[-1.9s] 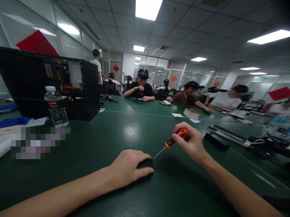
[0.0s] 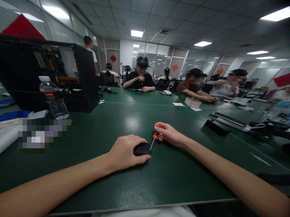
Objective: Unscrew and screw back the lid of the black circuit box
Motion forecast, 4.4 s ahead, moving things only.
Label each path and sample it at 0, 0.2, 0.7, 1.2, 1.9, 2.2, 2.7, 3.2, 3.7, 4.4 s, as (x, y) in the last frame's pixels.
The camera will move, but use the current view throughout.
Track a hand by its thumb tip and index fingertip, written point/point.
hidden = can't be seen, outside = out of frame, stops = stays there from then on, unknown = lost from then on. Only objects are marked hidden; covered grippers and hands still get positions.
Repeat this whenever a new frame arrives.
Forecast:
orange and black screwdriver: (156, 134) (156, 134) (152, 136) (148, 137) (155, 134) (149, 132) stops
black circuit box: (142, 152) (141, 150) (140, 146) (140, 148) stops
black box lid: (141, 148) (141, 146) (139, 142) (139, 143) (139, 143) (140, 138) (139, 136) stops
left hand: (149, 158)/(147, 146) (147, 153)/(148, 143) (143, 150)/(143, 138) (145, 151)/(145, 140) (145, 150)/(146, 139) (145, 145)/(147, 135) (138, 138)/(140, 138) (133, 135)/(134, 137) (133, 135)/(133, 138) (136, 135)/(136, 137)
right hand: (153, 128)/(155, 128) (153, 127)/(156, 128) (151, 141)/(149, 138) (152, 141)/(144, 136) (156, 137)/(153, 134) (154, 135)/(151, 128) (150, 140)/(148, 138) (150, 141)/(144, 133) (151, 142)/(144, 132) (148, 144)/(144, 128)

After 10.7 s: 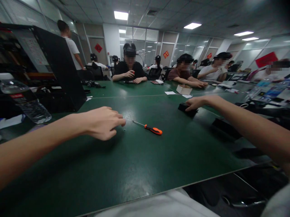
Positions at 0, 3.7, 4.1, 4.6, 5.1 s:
black circuit box: (187, 110) (142, 117) stops
black box lid: (187, 107) (142, 113) stops
left hand: (114, 130)/(119, 129) (146, 97)/(146, 93) (138, 98)/(141, 92) (144, 101)/(147, 98) (144, 105)/(148, 107)
right hand: (186, 110)/(188, 110) (143, 78)/(146, 84) (138, 78)/(141, 85) (149, 82)/(149, 91) (150, 91)/(153, 100)

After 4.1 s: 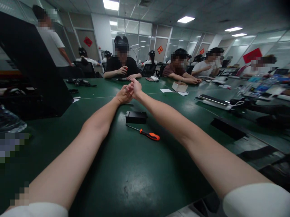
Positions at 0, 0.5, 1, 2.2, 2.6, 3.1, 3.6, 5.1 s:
orange and black screwdriver: (145, 133) (145, 133) (145, 133) (145, 133) (131, 178) (147, 122) (146, 104) (139, 114)
black circuit box: (136, 119) (136, 119) (136, 119) (136, 119) (132, 149) (131, 137) stops
black box lid: (136, 115) (136, 115) (136, 115) (136, 115) (131, 143) (130, 132) stops
left hand: (131, 98)/(134, 92) (137, 102)/(141, 98) (138, 106)/(143, 108) (129, 125)/(142, 128) (136, 152)/(140, 128) (132, 140)/(136, 129) (132, 140)/(135, 130) (134, 144)/(136, 132)
right hand: (130, 76)/(134, 85) (143, 80)/(143, 91) (143, 92)/(148, 101) (136, 107)/(138, 114) (144, 192)/(137, 182) (147, 126)/(151, 126) (148, 105)/(146, 104) (138, 118)/(141, 121)

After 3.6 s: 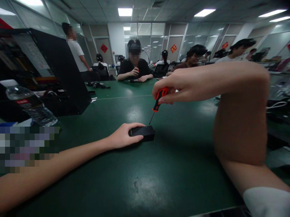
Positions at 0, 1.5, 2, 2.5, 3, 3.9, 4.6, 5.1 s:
orange and black screwdriver: (158, 104) (151, 114) (151, 106) (153, 107) (151, 106) (146, 111) stops
left hand: (143, 137)/(146, 128) (145, 142)/(147, 131) (145, 141)/(147, 129) (138, 143)/(143, 133) (139, 143)/(143, 133) (139, 142)/(142, 133) (140, 142)/(138, 136) (139, 142)/(136, 137)
right hand: (160, 103)/(158, 103) (150, 115)/(152, 119) (150, 108)/(140, 106) (152, 114)/(143, 111) (148, 112)/(144, 111) (140, 120)/(136, 119) (141, 119)/(137, 119) (140, 121)/(133, 117)

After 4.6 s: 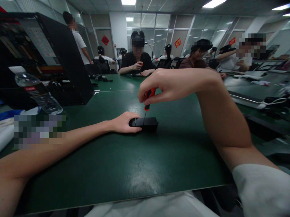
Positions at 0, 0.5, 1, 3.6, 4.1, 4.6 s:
orange and black screwdriver: (148, 103) (146, 103) (145, 105) hidden hidden (160, 125)
left hand: (142, 130)/(140, 125) (142, 130)/(138, 126) (142, 131)/(139, 126) (144, 128)/(145, 121) stops

